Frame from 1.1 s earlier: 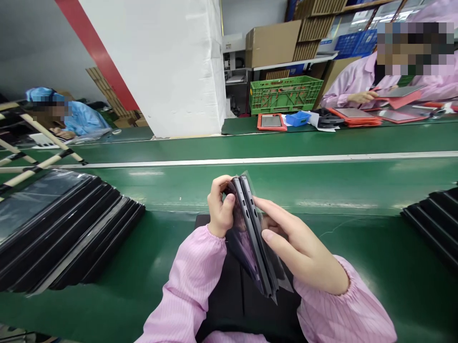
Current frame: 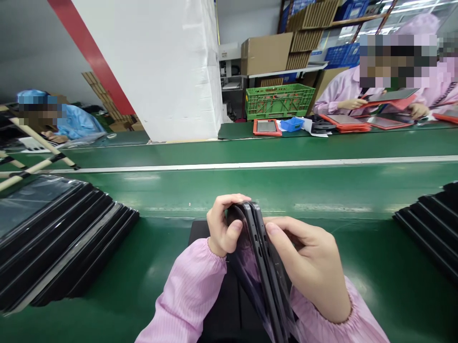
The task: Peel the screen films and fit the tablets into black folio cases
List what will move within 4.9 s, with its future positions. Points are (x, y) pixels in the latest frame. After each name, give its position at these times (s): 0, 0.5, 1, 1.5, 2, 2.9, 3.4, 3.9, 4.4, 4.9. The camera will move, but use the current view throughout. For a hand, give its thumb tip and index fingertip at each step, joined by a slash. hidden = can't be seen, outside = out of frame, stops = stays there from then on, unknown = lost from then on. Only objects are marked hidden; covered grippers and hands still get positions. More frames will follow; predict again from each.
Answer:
grey tablet in clear film: (258, 272) (261, 270) (261, 262) (258, 268) (259, 269) (252, 272) (246, 246) (252, 237) (249, 230) (251, 233)
grey tablet in clear film: (272, 270) (276, 268) (277, 260) (273, 265) (274, 267) (275, 272) (255, 240) (260, 234) stops
right hand: (268, 222)/(252, 230) (271, 226)/(254, 224) (272, 244)/(254, 217) (270, 256)/(253, 222) (272, 257)/(254, 222) (263, 267)/(252, 227) (269, 303)/(249, 229) (265, 248)/(253, 212) (260, 237)/(248, 208) (263, 239)/(246, 211)

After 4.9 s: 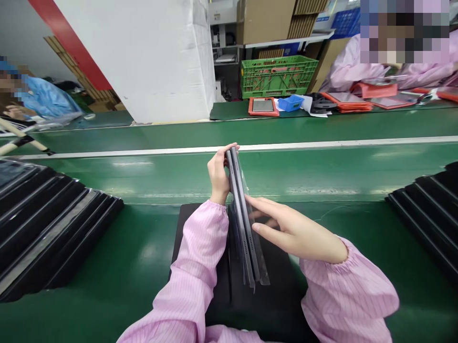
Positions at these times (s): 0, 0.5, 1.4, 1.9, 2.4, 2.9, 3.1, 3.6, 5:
grey tablet in clear film: (240, 219) (238, 218) (240, 213) (244, 217) (248, 221) (252, 227) (251, 225) (252, 218) (252, 228)
grey tablet in clear film: (248, 216) (246, 215) (248, 210) (251, 213) (256, 216) (262, 225) (263, 222) (261, 214) (263, 226)
left hand: (218, 149)/(237, 146) (209, 150)/(232, 147) (210, 151)/(231, 150) (212, 150)/(234, 150) (215, 152)/(237, 150) (223, 156)/(246, 151) (224, 156)/(247, 151) (221, 154)/(241, 150) (223, 158)/(248, 152)
right hand: (254, 225)/(236, 195) (252, 224)/(235, 197) (253, 217)/(235, 195) (260, 222)/(238, 199) (263, 228)/(243, 204) (266, 232)/(247, 206) (265, 227)/(246, 204) (263, 214)/(242, 198) (261, 230)/(249, 199)

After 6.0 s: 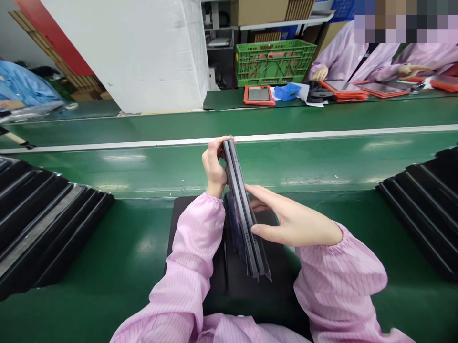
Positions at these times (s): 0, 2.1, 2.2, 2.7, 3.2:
grey tablet in clear film: (240, 210) (272, 247) (273, 248) (271, 264) (264, 251)
grey tablet in clear film: (248, 208) (292, 247) (292, 249) (289, 263) hidden
left hand: (207, 141)/(232, 141) (247, 162)/(257, 182) (247, 165)/(257, 183) (238, 176)/(253, 191) (198, 237)/(224, 213)
right hand: (254, 228)/(238, 184) (295, 310)/(260, 214) (298, 313)/(259, 216) (290, 253)/(271, 213) (280, 241)/(273, 221)

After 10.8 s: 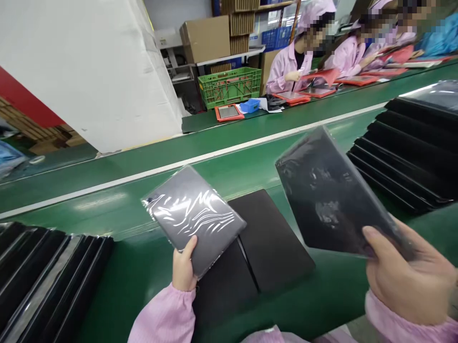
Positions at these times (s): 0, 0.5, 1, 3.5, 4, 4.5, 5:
grey tablet in clear film: (193, 217) (172, 226) (183, 222) (241, 242) (219, 265) (222, 260) (227, 259)
grey tablet in clear film: (336, 198) (275, 229) (273, 235) (286, 212) (286, 212) (275, 219) (282, 226)
black folio case: (247, 259) (247, 259) (247, 259) (247, 259) (247, 259) (247, 259) (284, 243)
left hand: (196, 234)/(190, 229) (172, 245)/(173, 243) (185, 242)/(179, 239) unknown
right hand: (373, 226)/(389, 216) (275, 267)/(257, 257) (268, 297)/(256, 268) (252, 228)/(241, 216) (264, 232)/(254, 221) (287, 214)/(290, 211) (291, 218)/(288, 209)

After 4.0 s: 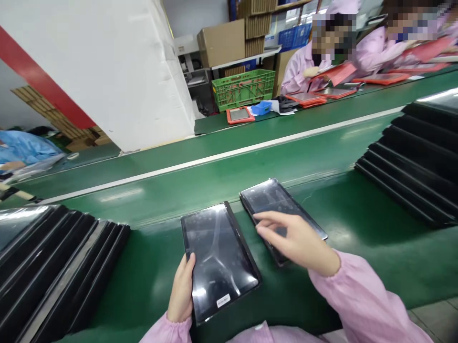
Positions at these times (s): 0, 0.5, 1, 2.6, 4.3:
grey tablet in clear film: (218, 259) (223, 256) (227, 256) (271, 230) outside
grey tablet in clear film: (279, 215) (275, 221) (280, 228) hidden outside
black folio case: (244, 242) (244, 242) (251, 243) (297, 276) outside
left hand: (193, 251)/(196, 246) (203, 251)/(191, 244) (209, 250)/(195, 244) unknown
right hand: (258, 230)/(251, 220) (288, 217)/(292, 214) (290, 221)/(288, 212) (333, 249)/(325, 240) outside

